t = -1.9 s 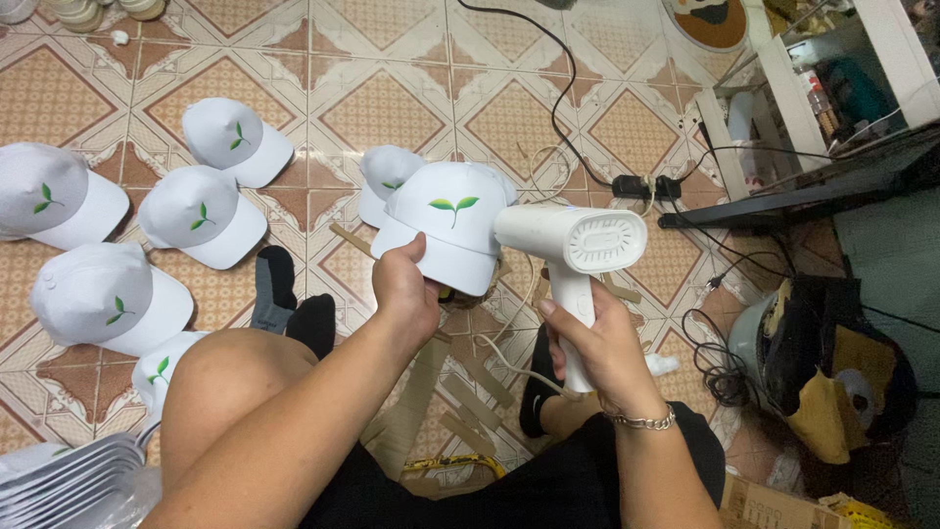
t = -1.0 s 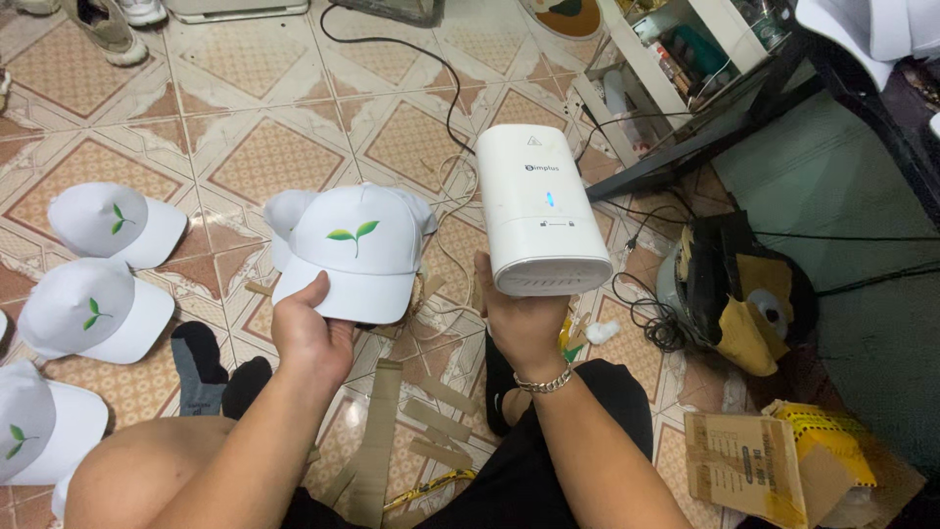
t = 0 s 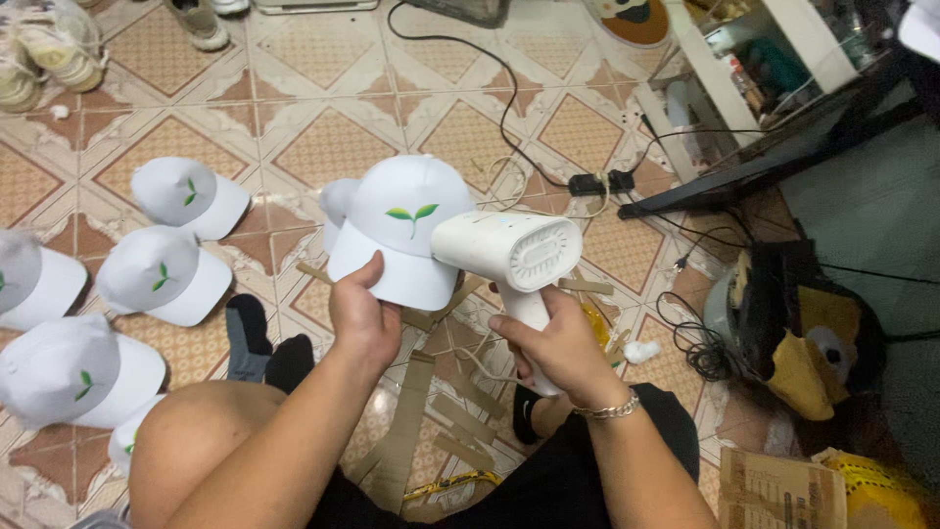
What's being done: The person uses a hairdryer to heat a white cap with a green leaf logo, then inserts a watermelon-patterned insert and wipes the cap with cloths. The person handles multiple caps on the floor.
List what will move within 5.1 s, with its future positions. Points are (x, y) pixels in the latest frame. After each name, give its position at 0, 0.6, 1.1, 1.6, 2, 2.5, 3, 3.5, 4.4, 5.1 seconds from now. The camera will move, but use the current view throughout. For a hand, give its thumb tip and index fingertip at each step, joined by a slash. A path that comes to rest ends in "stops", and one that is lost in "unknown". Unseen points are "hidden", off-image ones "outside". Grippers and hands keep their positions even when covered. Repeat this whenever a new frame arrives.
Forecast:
white cap with green leaf logo: (404, 228) (419, 231) (414, 227) (415, 229) (416, 225) (416, 213) (409, 200) (378, 174) (403, 181) (412, 175)
white handheld steamer (hairdryer): (513, 264) (531, 243) (529, 244) (596, 179) (595, 170) (572, 178) (560, 214) (524, 276) (518, 267) (606, 239)
left hand: (375, 255)/(373, 235) (392, 256)/(394, 238) (387, 256)/(386, 231) (383, 255)/(376, 231) (379, 252)/(382, 229) (379, 247)/(381, 224) (376, 238)/(376, 213) (353, 214)/(352, 190) (383, 222)/(390, 204) (369, 228)/(373, 195)
right hand: (493, 324)/(501, 303) (503, 298)/(511, 277) (500, 300)/(503, 280) (527, 228)/(542, 219) (535, 215)/(540, 226) (521, 227)/(541, 208) (507, 269)/(520, 252) (512, 352)/(508, 323) (504, 343)/(500, 318) (614, 331)/(600, 329)

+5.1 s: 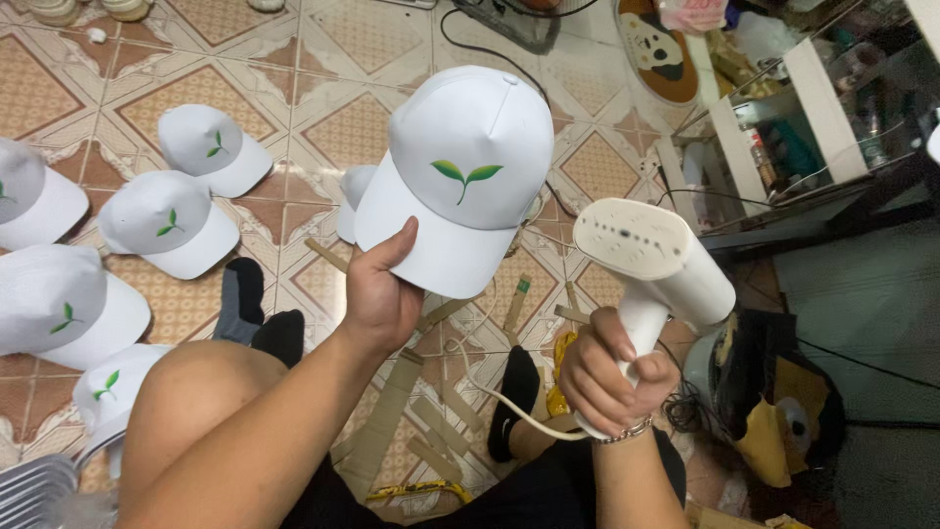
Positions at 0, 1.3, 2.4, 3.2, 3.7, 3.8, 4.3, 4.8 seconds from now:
white cap with green leaf logo: (460, 176) (438, 192) (454, 207) (445, 199) (501, 251) (503, 251) (465, 214) (464, 224)
white handheld steamer (hairdryer): (651, 276) (632, 261) (584, 264) (575, 264) (670, 236) (671, 237) (649, 256) (622, 279)
left hand: (409, 221)/(414, 188) (398, 234)/(404, 210) (424, 263)/(420, 224) (411, 260)/(412, 225) (445, 293)/(461, 260) (445, 294)/(461, 261) (423, 263)/(418, 223) (418, 271)/(419, 226)
right hand: (644, 370)/(631, 365) (642, 292)/(580, 293) (578, 298)/(550, 317) (575, 300)/(536, 309) (546, 256)/(608, 258) (547, 255)/(601, 257) (599, 295)/(598, 293) (583, 330)/(589, 311)

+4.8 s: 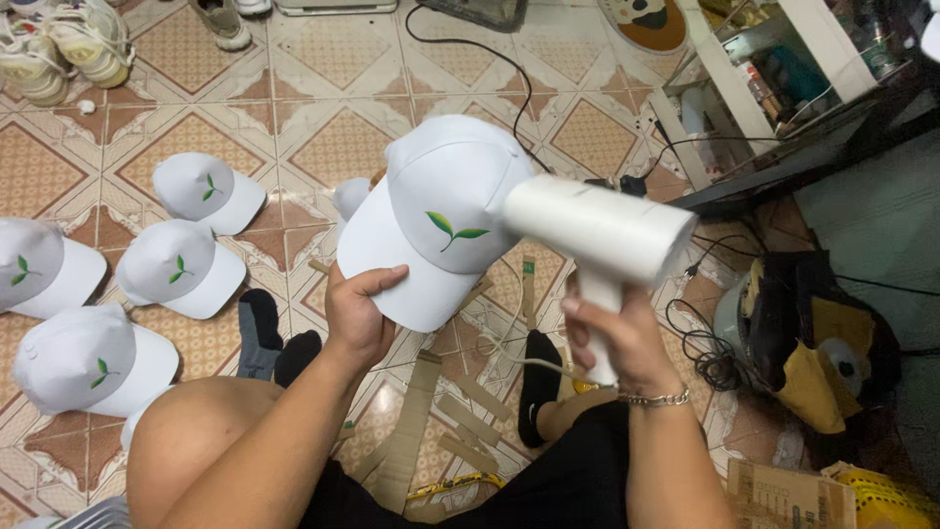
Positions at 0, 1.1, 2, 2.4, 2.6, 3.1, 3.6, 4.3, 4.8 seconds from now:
white cap with green leaf logo: (436, 217) (438, 220) (435, 226) (428, 236) (423, 233) (416, 220) (410, 205) (418, 220) (403, 213)
white handheld steamer (hairdryer): (598, 245) (594, 253) (603, 237) (582, 237) (552, 253) (541, 254) (536, 260) (544, 268) (524, 272)
left hand: (397, 271)/(394, 227) (396, 273)/(388, 237) (396, 275)/(388, 233) (396, 276)/(383, 234) (395, 275)/(382, 231) (382, 266)/(381, 234) (372, 260)/(376, 232) (380, 270)/(386, 236) (360, 255)/(364, 227)
right hand: (565, 303)/(572, 284) (577, 318)/(581, 296) (568, 304)/(574, 288) (548, 294)/(552, 287) (534, 310)/(536, 298) (508, 315)/(513, 304) (501, 320)/(511, 305) (522, 328)/(527, 319) (512, 339)/(516, 332)

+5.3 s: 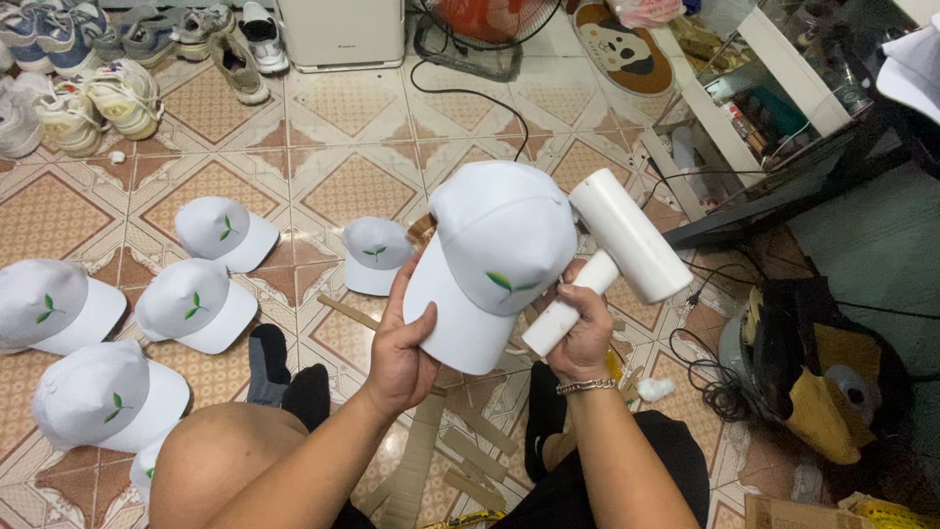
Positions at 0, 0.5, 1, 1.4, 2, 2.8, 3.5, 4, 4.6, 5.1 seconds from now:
white cap with green leaf logo: (489, 260) (464, 259) (440, 260) (443, 254) (456, 247) (454, 239) (452, 235) (433, 229) (452, 244) (440, 252)
white handheld steamer (hairdryer): (620, 247) (636, 243) (548, 283) (563, 277) (543, 297) (537, 302) (570, 272) (510, 281) (574, 273) (529, 298)
watermelon-patterned plush insert: (421, 232) (400, 246) (380, 258) (390, 255) (404, 248) (400, 247) (397, 247) (380, 242) (398, 250) (385, 252)
left hand: (436, 305)/(424, 251) (430, 289)/(421, 263) (429, 300)/(422, 268) (440, 304)/(436, 271) (449, 307)/(449, 276) (440, 304)/(441, 275) (436, 306)/(430, 275) (426, 301)/(417, 266) (441, 307)/(440, 277) (435, 305)/(430, 274)
right hand: (564, 286)/(568, 275) (583, 285)/(588, 275) (519, 338)/(526, 329) (528, 337)/(533, 319) (524, 358)/(530, 328) (524, 362)/(533, 318) (547, 332)/(549, 319) (518, 352)/(530, 311) (539, 334)/(544, 318) (514, 362)/(521, 326)

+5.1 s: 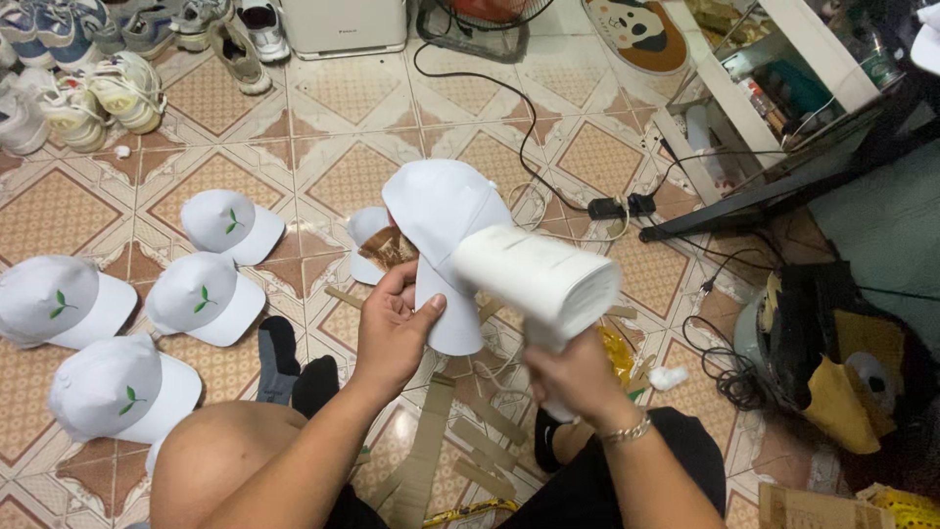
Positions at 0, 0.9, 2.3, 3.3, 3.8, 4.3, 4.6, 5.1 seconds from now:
white cap with green leaf logo: (446, 242) (446, 244) (440, 246) (482, 254) (464, 259) (457, 239) (414, 214) (436, 236)
white handheld steamer (hairdryer): (538, 288) (525, 298) (561, 264) (590, 238) (572, 252) (575, 253) (596, 242) (575, 242)
watermelon-patterned plush insert: (391, 244) (391, 250) (390, 249) hidden hidden hidden (465, 279) (482, 302)
left hand: (442, 297)/(437, 265) (446, 303)/(440, 263) (443, 305)/(437, 268) (429, 276)/(437, 244) (412, 262)/(425, 251) (453, 299)/(453, 274) (389, 267)/(389, 239) (393, 285)/(406, 255)
right hand: (523, 353)/(530, 317) (515, 359)/(524, 324) (531, 322)/(534, 302) (550, 255)/(537, 251) (525, 268)/(516, 266) (514, 267)/(523, 272) (544, 273)/(547, 276) (528, 302)/(543, 285)

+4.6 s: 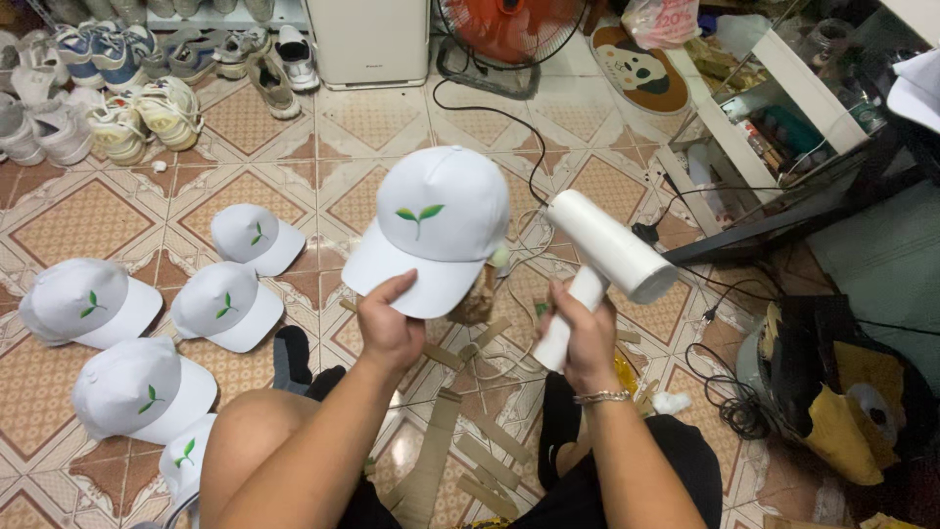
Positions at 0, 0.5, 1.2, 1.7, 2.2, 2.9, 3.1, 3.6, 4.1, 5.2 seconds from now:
white cap with green leaf logo: (433, 228) (453, 249) (497, 293) (482, 257) (483, 253) (489, 242) (483, 249) (476, 255) (504, 261) (476, 261)
white handheld steamer (hairdryer): (604, 259) (584, 257) (665, 246) (606, 263) (617, 270) (611, 279) (597, 275) (621, 258) (608, 266) (574, 266)
watermelon-patterned plush insert: (479, 291) (494, 314) (482, 376) (446, 314) (444, 306) (431, 260) (425, 257) (417, 257) (448, 246) (432, 282)
left hand: (408, 276)/(408, 251) (411, 293)/(424, 267) (397, 253)/(447, 261) (439, 294)/(419, 255) (447, 296)/(438, 284) (464, 297)/(460, 285) (468, 295)/(468, 289) (447, 283)/(452, 273) (481, 301)/(476, 275) (470, 299)/(450, 300)
right hand: (554, 287)/(557, 290) (539, 312)/(553, 297) (618, 272)/(602, 270) (561, 286)/(543, 276) (553, 293)/(564, 295) (539, 301)/(553, 301) (533, 297)/(543, 303) (568, 285)/(572, 289) (559, 284)/(550, 275) (568, 307)/(538, 301)

